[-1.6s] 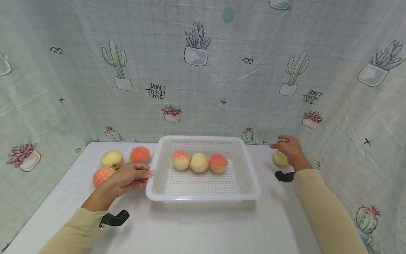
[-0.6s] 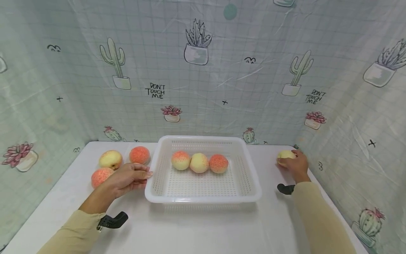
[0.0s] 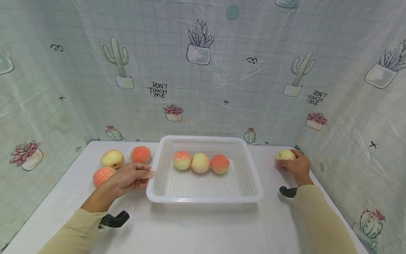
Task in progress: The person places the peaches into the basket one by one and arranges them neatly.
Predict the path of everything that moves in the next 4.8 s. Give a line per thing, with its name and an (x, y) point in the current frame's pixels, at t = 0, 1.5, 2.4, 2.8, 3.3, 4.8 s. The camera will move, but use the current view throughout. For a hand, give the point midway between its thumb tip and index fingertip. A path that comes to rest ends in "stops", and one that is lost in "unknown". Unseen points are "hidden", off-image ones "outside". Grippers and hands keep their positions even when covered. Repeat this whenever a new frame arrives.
pale yellow peach: (285, 158) (276, 148) (262, 145) (256, 144) (249, 144) (218, 149)
right hand: (285, 156) (274, 147) (259, 144) (253, 144) (245, 143) (214, 150)

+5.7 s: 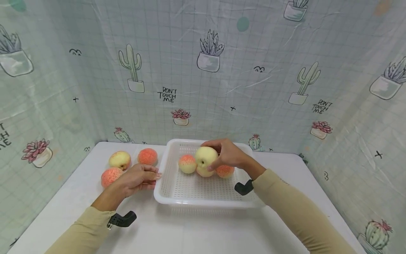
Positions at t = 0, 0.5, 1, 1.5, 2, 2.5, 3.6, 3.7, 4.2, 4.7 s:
pale yellow peach: (206, 157) (199, 162) (193, 165) (188, 168) (185, 171) (181, 175) (179, 177) stops
right hand: (201, 160) (194, 164) (187, 168) (182, 170) (179, 174) (175, 178) stops

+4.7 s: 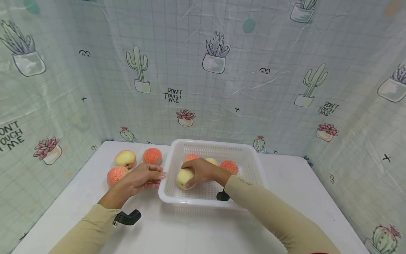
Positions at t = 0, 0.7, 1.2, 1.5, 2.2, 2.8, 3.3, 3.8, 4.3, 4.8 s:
left hand: (165, 174) (166, 174) (166, 174) (166, 174) (166, 174) (166, 173) (165, 173) (165, 173) (152, 169) (122, 159)
right hand: (182, 178) (183, 174) (201, 163) (214, 159) (244, 155) (266, 161) (265, 172) (262, 173) stops

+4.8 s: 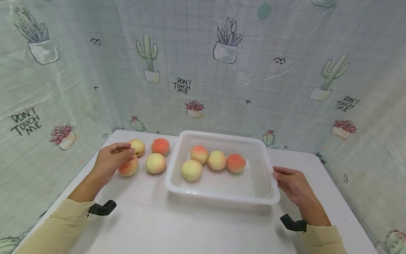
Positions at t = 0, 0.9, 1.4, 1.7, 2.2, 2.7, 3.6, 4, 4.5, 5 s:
red speckled peach: (128, 166) (128, 164) (130, 164) (132, 159) (141, 154) (156, 151) (178, 147) (190, 147) (205, 153) (215, 161)
left hand: (131, 148) (127, 160) (129, 159) (130, 155) (141, 150) (154, 147) (179, 144) (190, 145) (207, 152) (215, 160)

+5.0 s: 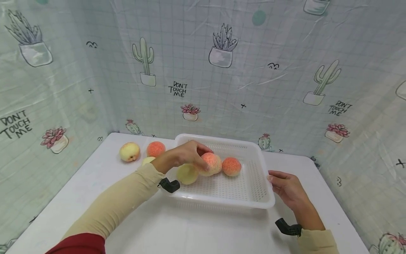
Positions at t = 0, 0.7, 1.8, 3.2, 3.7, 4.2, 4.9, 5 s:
red speckled peach: (210, 164) (207, 169) (208, 174) (208, 178) stops
left hand: (210, 163) (209, 168) (210, 175) (168, 142) (125, 140) (122, 148) (128, 149) (127, 149)

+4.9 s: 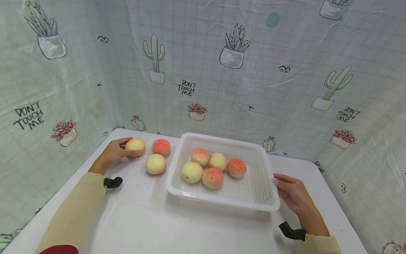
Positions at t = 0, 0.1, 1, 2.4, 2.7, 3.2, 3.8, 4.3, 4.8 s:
yellow peach with pink blush: (135, 147) (135, 147) (132, 149) (143, 142) (147, 143) (157, 142) (170, 142) (186, 142) (200, 145)
left hand: (134, 145) (133, 145) (131, 146) (141, 142) (145, 142) (155, 142) (168, 140) (182, 142) (196, 144)

